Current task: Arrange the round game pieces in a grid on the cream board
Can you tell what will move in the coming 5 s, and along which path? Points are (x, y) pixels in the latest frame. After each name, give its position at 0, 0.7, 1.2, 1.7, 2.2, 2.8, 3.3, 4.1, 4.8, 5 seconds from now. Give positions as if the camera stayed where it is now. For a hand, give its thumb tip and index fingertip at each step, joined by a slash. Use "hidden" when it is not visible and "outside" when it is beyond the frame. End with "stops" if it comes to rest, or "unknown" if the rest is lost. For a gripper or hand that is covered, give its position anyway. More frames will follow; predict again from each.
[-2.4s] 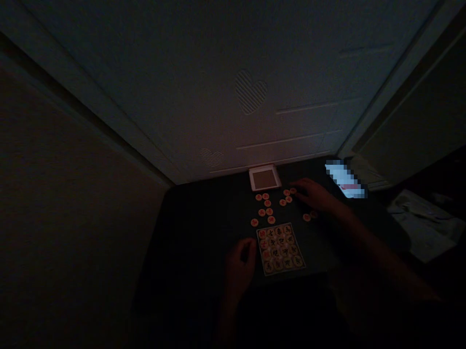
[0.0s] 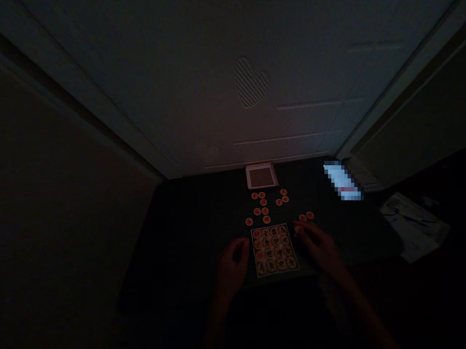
round wooden game piece with red marking: (297, 229) (273, 253) (268, 250) (266, 255) (266, 254) (268, 259) (268, 264) (262, 268) stops
left hand: (248, 243)/(250, 243) (270, 255)/(272, 250) (267, 251)/(267, 247) (265, 253)/(269, 249) (267, 256)/(265, 254) (262, 256)/(267, 255) (257, 268)/(257, 261) (256, 268)/(258, 260) (257, 268)/(259, 260) (254, 264)/(256, 259)
right hand: (299, 231)/(294, 225) (276, 255)/(274, 253) (274, 255)/(271, 252) (272, 265)/(267, 253) (273, 268)/(269, 259) (274, 269)/(269, 259) (275, 274)/(268, 267) (269, 274)/(263, 271) (272, 271)/(263, 268) (283, 260)/(277, 256)

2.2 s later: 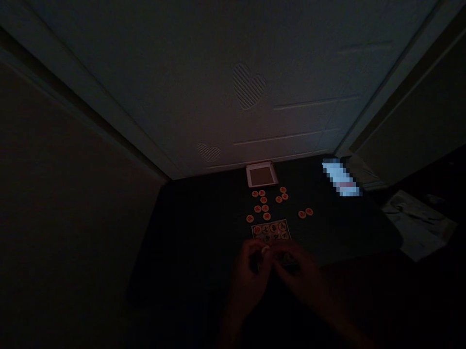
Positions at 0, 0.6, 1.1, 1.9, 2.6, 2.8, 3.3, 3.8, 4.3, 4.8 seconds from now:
round wooden game piece with red marking: (266, 249) (269, 254) (268, 259) (263, 263) stops
left hand: (267, 250)/(265, 249) (262, 250)/(267, 250) (257, 263)/(258, 256) (257, 264)/(259, 256) (258, 263)/(260, 256) (255, 260)/(257, 255) (256, 250)/(255, 248) (258, 251)/(257, 248) (253, 248)/(254, 248) (250, 248)/(252, 245)
right hand: (273, 262)/(269, 253) (273, 263)/(268, 253) (275, 268)/(268, 261) (270, 269)/(263, 266) (272, 266)/(264, 263) (283, 255)/(277, 251) (291, 242)/(287, 235) (291, 241)/(286, 236) (292, 229)/(288, 223) (279, 204)/(273, 204)

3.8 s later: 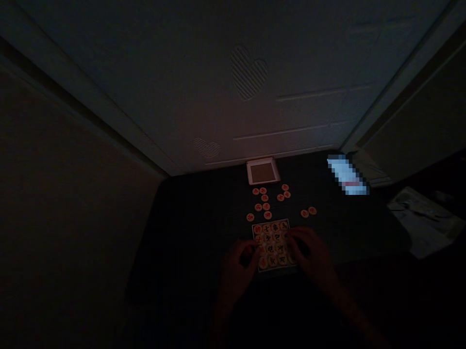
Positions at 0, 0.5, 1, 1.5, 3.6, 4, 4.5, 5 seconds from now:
round wooden game piece with red marking: (280, 198) (280, 198) hidden hidden (298, 221) (293, 223) (280, 235) (281, 240)
left hand: (258, 250)/(258, 247) (253, 248)/(255, 247) (250, 247)/(252, 244) (250, 247)/(253, 245) (253, 244)/(254, 239) (260, 238)/(264, 235) (278, 240)/(278, 238) (274, 244)/(275, 240)
right hand: (292, 241)/(287, 236) (294, 229)/(290, 222) (281, 202)/(274, 202) (280, 204)/(275, 201) (299, 223)/(292, 213) (295, 225)/(288, 217) (285, 239)/(277, 236) (282, 246)/(277, 238)

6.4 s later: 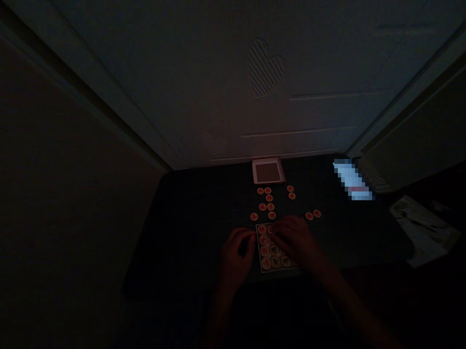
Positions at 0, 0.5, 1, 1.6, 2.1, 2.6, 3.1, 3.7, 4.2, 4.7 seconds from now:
round wooden game piece with red marking: (269, 198) (269, 198) (269, 198) (272, 198) (274, 198) (258, 228) (279, 234) (283, 235) (291, 236) (283, 231)
left hand: (253, 237)/(256, 235) (253, 238)/(256, 235) (257, 212)/(258, 209) (269, 198)/(266, 197) (274, 200)/(273, 199) (262, 233)/(256, 227) (280, 235)/(276, 234) (283, 236)/(284, 229) (275, 236)/(275, 235) (249, 234)/(251, 233)
right hand: (273, 237)/(270, 232) (283, 235)/(277, 232) (308, 228)/(303, 223) (309, 228)/(304, 224) (308, 227)/(302, 224) (311, 227)/(306, 227) (293, 243)/(289, 237) (288, 243)/(284, 234) (289, 241)/(286, 235) (287, 231)/(280, 228)

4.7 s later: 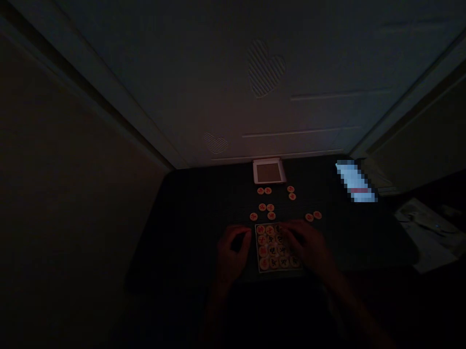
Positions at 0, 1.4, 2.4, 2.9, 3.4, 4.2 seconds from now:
left hand: (248, 234)/(250, 233) (250, 233)/(252, 232) (253, 219)/(254, 214) (257, 213)/(258, 209) (269, 203)/(268, 202) (271, 204)/(271, 203)
right hand: (286, 232)/(279, 229) (295, 232)/(290, 228) (301, 228)/(297, 226) stops

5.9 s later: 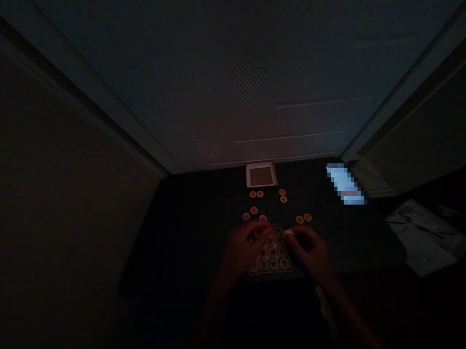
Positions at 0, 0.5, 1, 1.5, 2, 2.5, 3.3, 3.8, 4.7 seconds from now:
left hand: (269, 232)/(270, 227) (260, 239)/(262, 229) (256, 242)/(262, 229) (260, 249)/(257, 231) (256, 246)/(256, 232) (252, 242)/(253, 233) (253, 242)/(255, 233) (253, 242)/(255, 233) (259, 248)/(264, 237)
right hand: (288, 237)/(288, 234) (292, 231)/(287, 229) (289, 233)/(286, 228) (288, 233)/(287, 233) (290, 232)/(286, 230) (289, 233)/(284, 229) (282, 235)/(278, 231) (282, 232)/(278, 229) (275, 237)/(276, 225)

